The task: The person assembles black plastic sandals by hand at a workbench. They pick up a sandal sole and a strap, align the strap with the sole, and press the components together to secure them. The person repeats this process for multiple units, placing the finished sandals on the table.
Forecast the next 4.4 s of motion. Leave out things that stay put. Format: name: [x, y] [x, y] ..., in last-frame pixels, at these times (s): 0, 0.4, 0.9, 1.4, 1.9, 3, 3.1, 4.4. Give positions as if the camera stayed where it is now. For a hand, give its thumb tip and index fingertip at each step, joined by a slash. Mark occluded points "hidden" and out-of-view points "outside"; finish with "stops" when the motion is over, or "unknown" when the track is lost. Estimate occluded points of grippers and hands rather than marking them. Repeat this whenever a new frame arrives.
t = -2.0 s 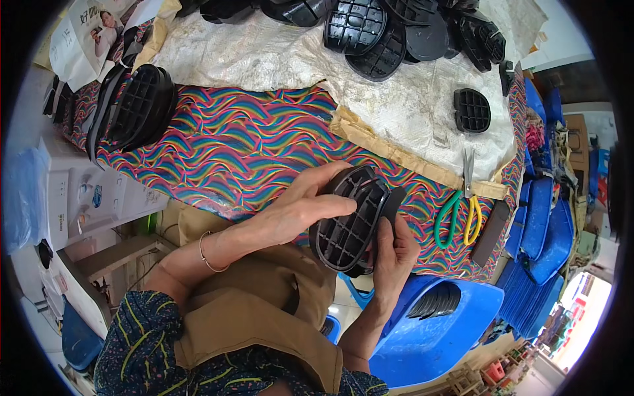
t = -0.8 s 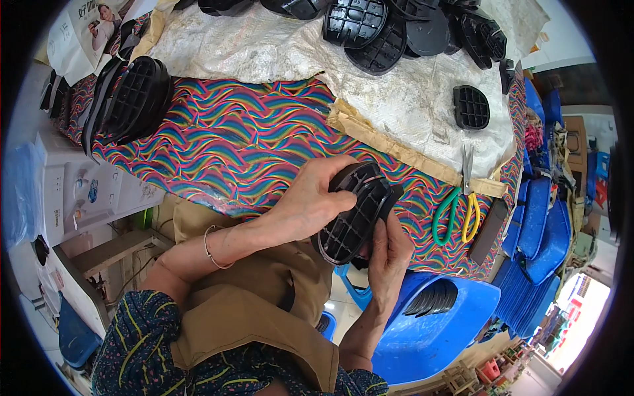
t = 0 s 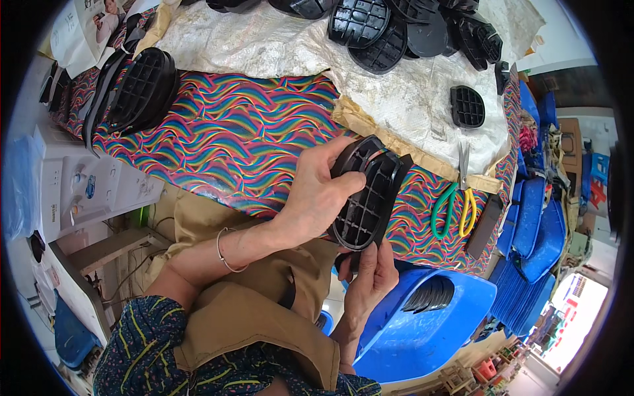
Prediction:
black plastic heel sole with grid: [365, 196] [366, 206] [308, 198] [295, 200] [316, 220] [330, 200] [331, 199] [328, 215]
black wrapping strip: [392, 203] [404, 200] [417, 237] [414, 246] [335, 251] [358, 235] [359, 235] [356, 230]
left hand: [365, 180]/[374, 157] [363, 205]/[365, 160] [315, 220]/[311, 185] [282, 183]/[304, 143] [316, 242]/[341, 211] [327, 216]/[344, 173] [328, 211]/[347, 170] [302, 217]/[344, 215]
right hand: [372, 242]/[363, 229] [383, 238]/[393, 217] [347, 232]/[355, 206] [344, 233]/[354, 203] [340, 257]/[333, 238] [337, 234]/[336, 231] [337, 232]/[336, 229] [372, 231]/[368, 233]

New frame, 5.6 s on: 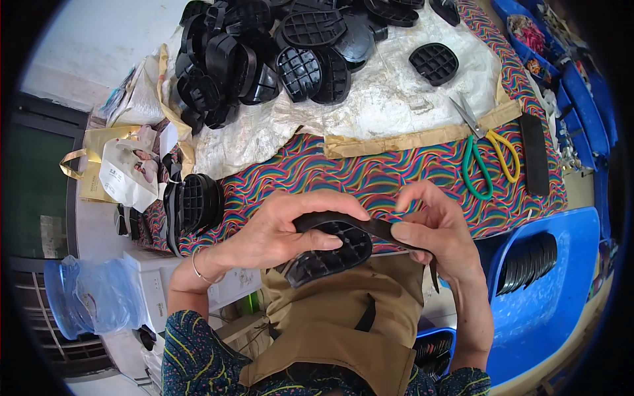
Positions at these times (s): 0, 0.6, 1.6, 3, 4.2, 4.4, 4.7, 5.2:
black plastic heel sole with grid: [327, 252] [324, 249] [388, 210] [377, 205] [389, 222] [386, 221] [432, 210] [419, 207]
black wrapping strip: [376, 228] [377, 238] [388, 177] [375, 152] [396, 173] [389, 171] [412, 171] [408, 168]
left hand: [339, 245]/[356, 213] [332, 242]/[332, 200] [378, 206]/[372, 166] [366, 192]/[346, 155] [395, 215]/[381, 154] [388, 220]/[378, 148] [356, 189]/[386, 157] [384, 212]/[381, 181]
right hand: [396, 226]/[403, 213] [402, 251]/[405, 243] [414, 226]/[411, 211] [423, 235]/[405, 210] [425, 207]/[416, 195] [427, 207]/[418, 197] [471, 193]/[451, 185] [459, 200]/[448, 182]

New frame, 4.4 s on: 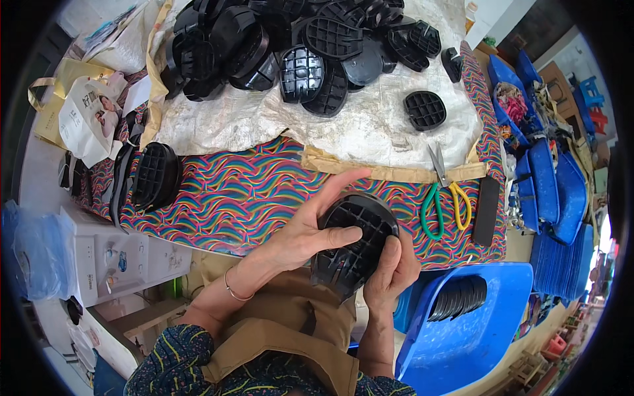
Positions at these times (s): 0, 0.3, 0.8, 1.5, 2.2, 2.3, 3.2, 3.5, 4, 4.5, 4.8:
black plastic heel sole with grid: [355, 243] [393, 240] [385, 236] [359, 239] [329, 267] [333, 265] [350, 235] [355, 218] [356, 210] [360, 234] [359, 217]
black wrapping strip: [369, 198] [384, 202] [383, 199] [362, 201] [336, 232] [341, 231] [351, 196] [352, 177] [355, 177] [356, 204] [360, 212]
left hand: [362, 243]/[363, 174] [341, 209]/[366, 184] [356, 234]/[357, 205] [366, 233]/[373, 195] [343, 262]/[365, 215] [345, 258]/[364, 211] [351, 226]/[350, 180] [354, 210]/[344, 167] [350, 209]/[330, 165] [365, 230]/[359, 179] [349, 229]/[353, 197]
right hand: [396, 238]/[384, 226] [432, 234]/[415, 223] [421, 237]/[412, 219] [395, 245]/[391, 225] [363, 238]/[359, 224] [370, 237]/[365, 221] [391, 230]/[383, 206] [387, 233]/[383, 211] [365, 240]/[363, 226] [373, 214]/[381, 188] [371, 225]/[376, 201]

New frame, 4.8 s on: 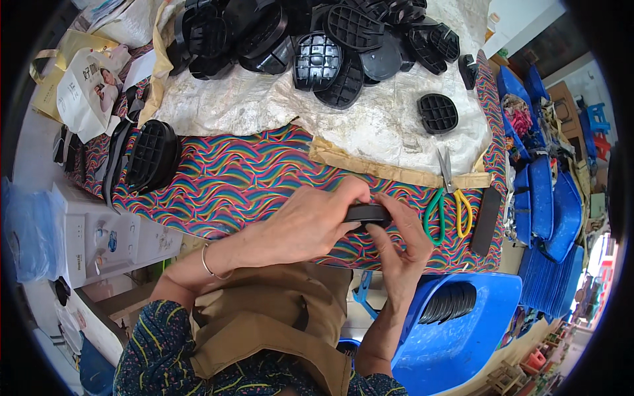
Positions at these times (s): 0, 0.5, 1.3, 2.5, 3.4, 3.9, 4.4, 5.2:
black plastic heel sole with grid: [365, 216] [352, 239] [351, 239] [354, 224] [363, 214] [360, 213] [366, 212] [366, 232]
black wrapping strip: [367, 211] [356, 232] [349, 234] [363, 217] [367, 213] [362, 208] [369, 211] [381, 230]
left hand: [354, 227]/[361, 195] [330, 243]/[358, 203] [342, 244]/[364, 200] [334, 218]/[341, 197] [334, 222]/[361, 195] [342, 228]/[379, 212] [343, 213]/[375, 200] [333, 237]/[359, 237]
right hand: [375, 225]/[383, 201] [372, 258]/[382, 233] [347, 253]/[357, 225] [360, 231]/[375, 212] [374, 220]/[380, 216] [376, 210]/[383, 211] [376, 232]/[389, 217] [409, 242]/[375, 256]

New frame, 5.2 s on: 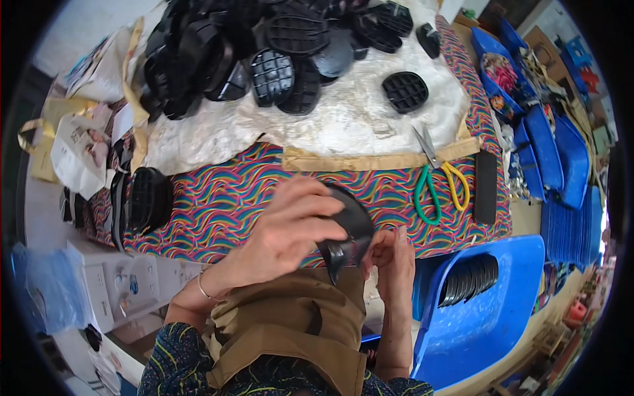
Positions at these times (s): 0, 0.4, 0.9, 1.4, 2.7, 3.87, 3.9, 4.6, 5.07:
black plastic heel sole with grid: [346, 228] [355, 221] [368, 210] [351, 220] [322, 245] [312, 226] [313, 226] [311, 199] [301, 195]
black wrapping strip: [361, 223] [385, 188] [376, 168] [352, 184] [333, 210] [308, 185] [309, 184] hidden hidden
left hand: [315, 239]/[338, 235] [328, 241]/[337, 195] [325, 212]/[333, 212] [323, 204]/[336, 208] [324, 220]/[334, 220] [300, 216]/[326, 180] [298, 212]/[324, 179] [263, 160]/[321, 149] [267, 166]/[297, 151]
right hand: [399, 228]/[368, 249] [405, 223]/[384, 202] [397, 232]/[395, 211] [399, 227]/[381, 207] [362, 223]/[346, 225] [345, 209]/[327, 195] [344, 208]/[327, 193] [342, 219]/[346, 186] [298, 238]/[341, 176]

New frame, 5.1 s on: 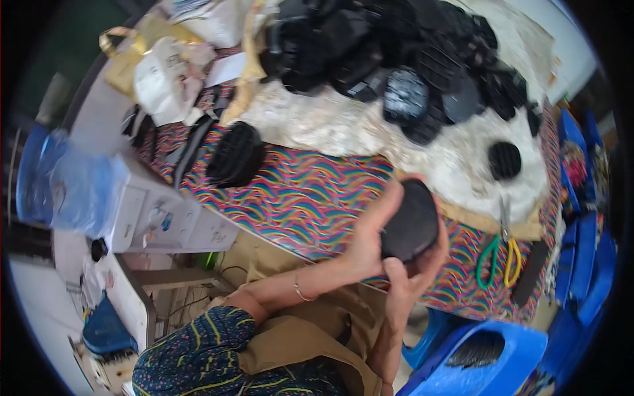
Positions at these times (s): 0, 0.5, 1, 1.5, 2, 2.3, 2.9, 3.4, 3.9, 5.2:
black plastic heel sole with grid: [409, 222] [250, 122] [226, 152] stops
tied bundle of black strips: [192, 147] [192, 147] [192, 147] [198, 125] [121, 125] [130, 164] [162, 176] [151, 134] [207, 173] [207, 173]
curved dark gray strip: hidden hidden hidden hidden hidden hidden [181, 194] [290, 234] [328, 227] hidden
left hand: [390, 182]/[416, 180] [286, 125]/[242, 87] [230, 110]/[221, 94] [211, 123]/[200, 112] [132, 130]/[136, 122] [132, 158]/[138, 135] [143, 181]/[155, 167] [157, 125]/[164, 128] [251, 86]/[240, 84] [266, 104]/[267, 75]
right hand: [390, 258]/[440, 217] [404, 235]/[407, 221] [411, 235]/[409, 226] [409, 232]/[407, 226] [318, 234]/[314, 228] [232, 224]/[231, 185] [194, 232]/[200, 206] [308, 268]/[311, 238] [338, 246]/[348, 226] [373, 281]/[378, 263]

